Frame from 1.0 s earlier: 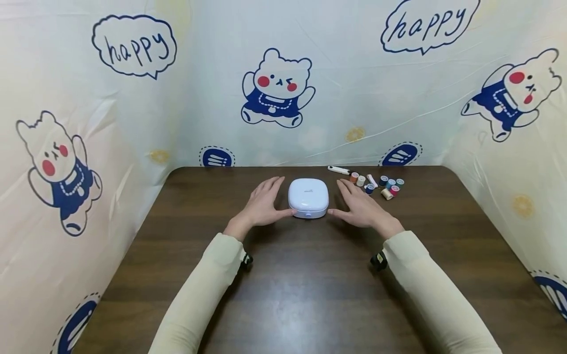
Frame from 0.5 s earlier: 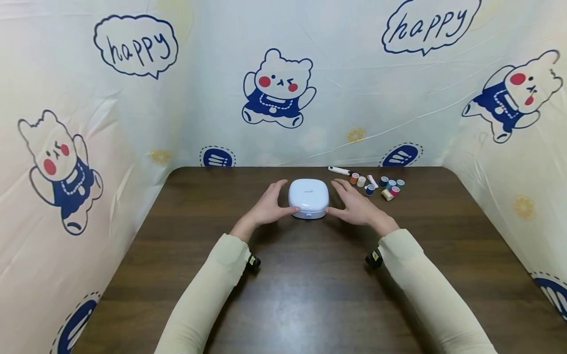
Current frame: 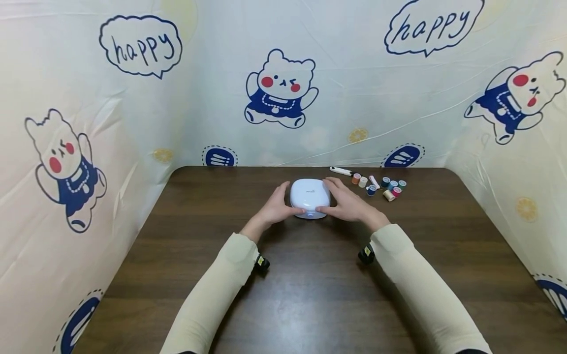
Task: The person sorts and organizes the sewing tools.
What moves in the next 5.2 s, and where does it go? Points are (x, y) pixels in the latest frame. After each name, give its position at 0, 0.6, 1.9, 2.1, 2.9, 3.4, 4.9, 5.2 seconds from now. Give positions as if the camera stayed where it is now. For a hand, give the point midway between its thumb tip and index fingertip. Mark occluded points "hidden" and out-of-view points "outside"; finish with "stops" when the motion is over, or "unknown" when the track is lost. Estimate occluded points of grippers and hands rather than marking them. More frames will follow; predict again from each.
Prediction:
right hand: (312, 194) (305, 196) (304, 195) (305, 196) (304, 190) (304, 189) (310, 169) (311, 167)

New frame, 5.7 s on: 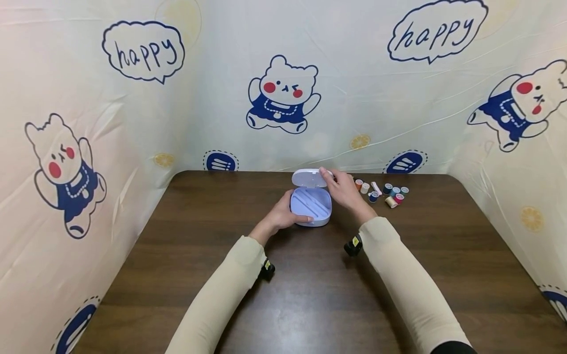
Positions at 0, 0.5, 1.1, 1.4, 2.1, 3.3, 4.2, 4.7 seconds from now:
right hand: (314, 172) (321, 172) (322, 170) (321, 170) (325, 173) (312, 191) (300, 201) (299, 201)

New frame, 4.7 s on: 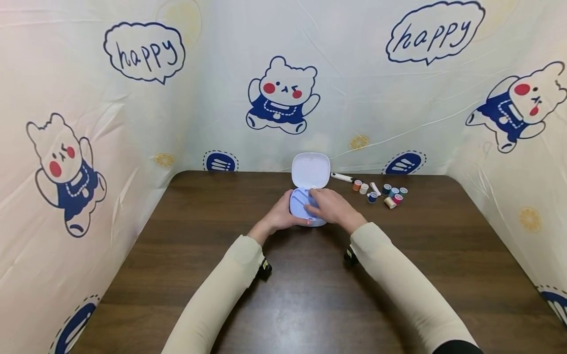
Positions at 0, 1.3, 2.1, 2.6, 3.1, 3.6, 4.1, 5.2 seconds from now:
lavender inner tray: (307, 204) (309, 202) (326, 203) (336, 207) (340, 210) (345, 214) (350, 216) (348, 233)
right hand: (299, 201) (299, 199) (318, 201) (327, 205) (330, 209) (335, 211) (341, 214) (336, 231)

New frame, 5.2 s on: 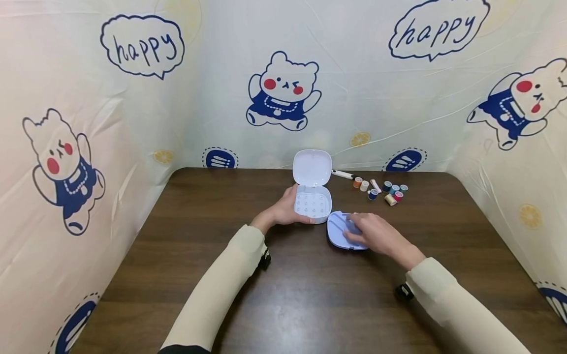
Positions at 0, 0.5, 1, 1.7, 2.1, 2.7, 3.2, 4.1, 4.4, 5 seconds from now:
lavender inner tray: (348, 230) (342, 238) (336, 246) (333, 252) stops
right hand: (337, 228) (331, 238) (325, 247) (321, 252) (321, 252) (336, 227) (361, 204) (368, 194) stops

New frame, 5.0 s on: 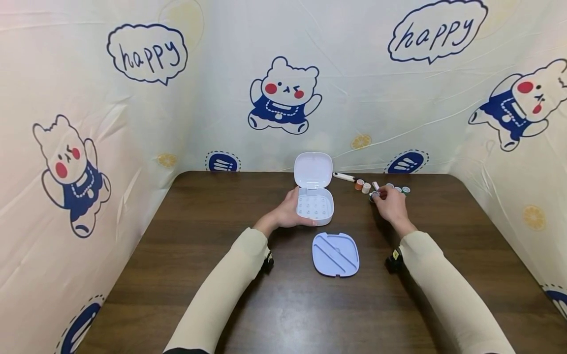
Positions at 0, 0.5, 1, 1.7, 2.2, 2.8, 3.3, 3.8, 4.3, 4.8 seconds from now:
dark blue thread spool: (373, 197) (372, 198) (370, 198) (359, 198) (353, 198) (347, 200) (343, 199) (338, 199) (334, 197) (330, 195)
right hand: (369, 192) (367, 192) (365, 193) (354, 193) (349, 194) (343, 194) (338, 194) (333, 194) (330, 193) (325, 191)

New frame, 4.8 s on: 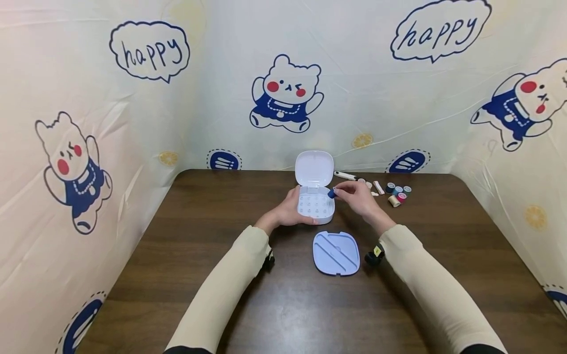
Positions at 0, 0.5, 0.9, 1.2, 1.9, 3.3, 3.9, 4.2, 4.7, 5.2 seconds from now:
dark blue thread spool: (331, 194) (326, 194) (320, 197) (314, 197) (307, 196) (302, 195) stops
right hand: (327, 190) (319, 189) (313, 192) (307, 194) (300, 193) (293, 194) (294, 196) (298, 196) (315, 197) (323, 201)

